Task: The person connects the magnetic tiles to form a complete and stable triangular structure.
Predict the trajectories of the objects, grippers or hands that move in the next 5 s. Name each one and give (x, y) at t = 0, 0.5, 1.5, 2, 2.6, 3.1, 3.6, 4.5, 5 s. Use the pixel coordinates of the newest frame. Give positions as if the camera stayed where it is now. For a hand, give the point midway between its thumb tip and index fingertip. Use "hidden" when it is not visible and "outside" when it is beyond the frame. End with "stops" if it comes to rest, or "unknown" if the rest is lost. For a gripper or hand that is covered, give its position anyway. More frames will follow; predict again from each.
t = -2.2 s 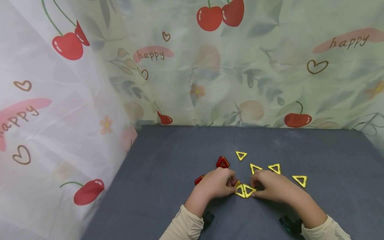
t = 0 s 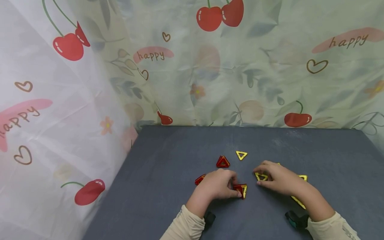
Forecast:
yellow triangular magnetic tile: (261, 177) (260, 180) (251, 189) (246, 188) hidden hidden hidden hidden hidden
yellow triangular magnetic tile: (241, 155) (241, 155) (241, 155) (241, 155) (241, 155) (241, 155) (242, 155) (244, 166) (244, 171)
yellow triangular magnetic tile: (278, 165) (278, 165) (278, 165) (278, 165) (278, 165) (274, 167) (276, 170) (276, 174) (272, 174)
left hand: (236, 189) (235, 188) (234, 189) (234, 189) (231, 187) (245, 163) (246, 161) (242, 166) (243, 172)
right hand: (251, 176) (258, 182) (249, 189) (241, 186) (242, 184) (263, 169) (271, 170) (272, 174) (267, 175)

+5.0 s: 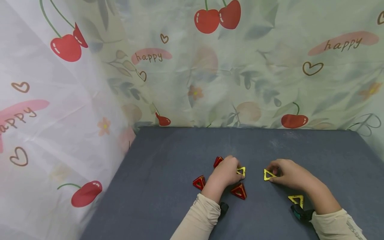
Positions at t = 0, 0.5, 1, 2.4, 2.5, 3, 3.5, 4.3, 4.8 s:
yellow triangular magnetic tile: (269, 175) (259, 178) (254, 178) (247, 177) (247, 177) (242, 178) (242, 178) (245, 178) (247, 178)
yellow triangular magnetic tile: (298, 179) (298, 179) (298, 179) (298, 179) (298, 179) (298, 179) (297, 181) (278, 177) (267, 178)
right hand: (264, 176) (254, 178) (252, 179) (250, 172) (254, 171) (285, 173) (297, 179) (277, 178) (264, 178)

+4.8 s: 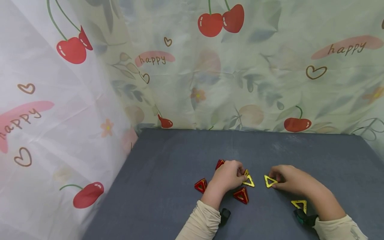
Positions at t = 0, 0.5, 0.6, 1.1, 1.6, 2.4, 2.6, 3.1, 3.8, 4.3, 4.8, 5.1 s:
yellow triangular magnetic tile: (270, 181) (263, 181) (260, 182) (260, 183) (260, 184) (262, 184) (261, 183) (258, 183) hidden hidden hidden hidden
left hand: (243, 174) (245, 176) (246, 177) (246, 177) (246, 177) (247, 179) (247, 179) (249, 181) (249, 181) (247, 181) (252, 174) (253, 178)
right hand: (266, 181) (260, 180) (259, 181) (260, 182) (261, 183) (261, 182) (259, 181) (254, 180) (254, 179) (257, 180) (262, 182) (275, 185)

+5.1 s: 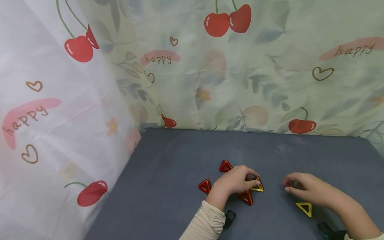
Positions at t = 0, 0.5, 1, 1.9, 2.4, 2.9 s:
yellow triangular magnetic tile: (305, 209) (306, 208) (306, 210) (286, 197) (275, 192) (268, 189)
right hand: (280, 186) (294, 201) (301, 205) (280, 196) (270, 191) (264, 189)

